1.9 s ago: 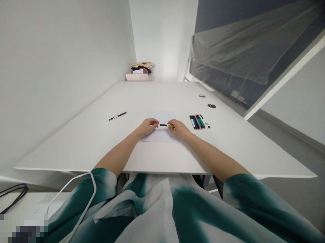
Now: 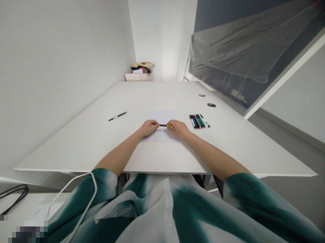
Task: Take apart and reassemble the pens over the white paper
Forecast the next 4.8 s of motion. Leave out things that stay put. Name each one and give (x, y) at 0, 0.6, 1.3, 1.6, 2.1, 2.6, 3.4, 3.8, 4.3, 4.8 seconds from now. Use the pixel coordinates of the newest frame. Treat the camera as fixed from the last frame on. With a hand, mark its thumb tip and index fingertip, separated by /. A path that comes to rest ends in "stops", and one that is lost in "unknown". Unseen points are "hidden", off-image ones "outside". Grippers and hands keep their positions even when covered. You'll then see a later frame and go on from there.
right hand: (168, 128)/(166, 126) (169, 128)/(167, 125) (169, 127)/(167, 126) (168, 126)/(166, 125) (170, 127)/(167, 125) (168, 126)/(166, 126) (170, 127)/(169, 126) (176, 115)/(173, 117) (179, 115)/(174, 116) (179, 114)/(173, 116)

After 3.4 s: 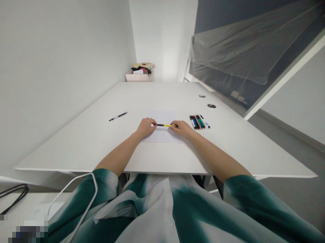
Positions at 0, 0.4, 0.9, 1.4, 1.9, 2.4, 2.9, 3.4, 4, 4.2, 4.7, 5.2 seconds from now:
yellow and black pen: (165, 126) (166, 122) (168, 120) (168, 120) (177, 122) (182, 120) (180, 121) (181, 121) (182, 121) (179, 122) (171, 121) (171, 121)
left hand: (156, 126)/(157, 126) (158, 127)/(158, 128) (159, 125)/(159, 125) (159, 125)/(159, 125) (164, 128)/(164, 127) (160, 130)/(156, 124) (159, 130)/(157, 124) (160, 130)/(157, 125) (160, 129)/(157, 124) (164, 127)/(164, 123) (162, 127)/(163, 127) (162, 127)/(162, 127)
right hand: (170, 127)/(169, 127) (176, 116)/(173, 118) (180, 115)/(174, 116) (179, 114)/(174, 117) (168, 122)/(167, 124) (175, 124)/(176, 126) (174, 125)/(176, 127) (175, 124)/(177, 126) (172, 121)/(175, 123) (169, 123)/(170, 125) (180, 111)/(171, 121) (181, 114)/(172, 119)

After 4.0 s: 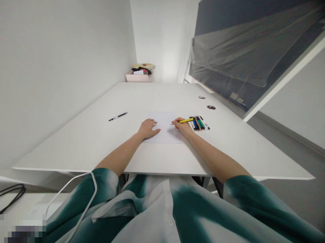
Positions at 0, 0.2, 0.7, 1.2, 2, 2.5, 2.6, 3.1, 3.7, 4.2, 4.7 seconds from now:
yellow and black pen: (182, 122) (179, 123) (170, 122) (170, 122) (163, 128) (162, 130) (164, 130) (188, 123) (191, 124) stops
left hand: (160, 130)/(157, 124) (163, 128)/(164, 123) (162, 127)/(163, 128) (161, 127)/(162, 127) (155, 124)/(157, 124) (156, 125)/(159, 123) (157, 125)/(159, 121) (155, 123)/(155, 118) (154, 123)/(155, 120) stops
right hand: (172, 122)/(175, 124) (169, 124)/(170, 125) (180, 112)/(171, 121) (181, 114)/(172, 119) (167, 131)/(166, 131) (164, 133)/(169, 136) (166, 132)/(169, 136) (189, 124)/(190, 127) (191, 123)/(192, 126) stops

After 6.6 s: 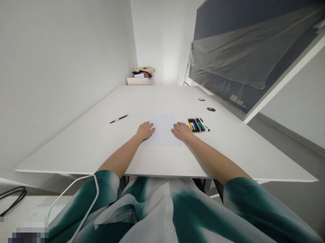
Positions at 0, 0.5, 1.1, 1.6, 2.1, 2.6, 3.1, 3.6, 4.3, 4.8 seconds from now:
black pen with white label: (119, 119) (119, 119) (119, 119) (119, 120) (124, 118) (152, 118) (163, 122) stops
left hand: (154, 128)/(153, 124) (154, 128)/(152, 124) (130, 122)/(126, 119) (123, 121)/(121, 118) (124, 119)/(124, 115) (155, 118)/(151, 117) (159, 121)/(156, 121) (155, 124)/(153, 124) stops

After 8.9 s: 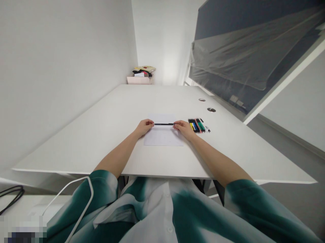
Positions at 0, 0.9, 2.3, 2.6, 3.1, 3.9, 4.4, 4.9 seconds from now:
right hand: (172, 125)/(174, 124) (173, 126)/(174, 124) (173, 125)/(173, 124) (172, 126)/(173, 124) (172, 128)/(170, 125) (169, 126)/(170, 132) stops

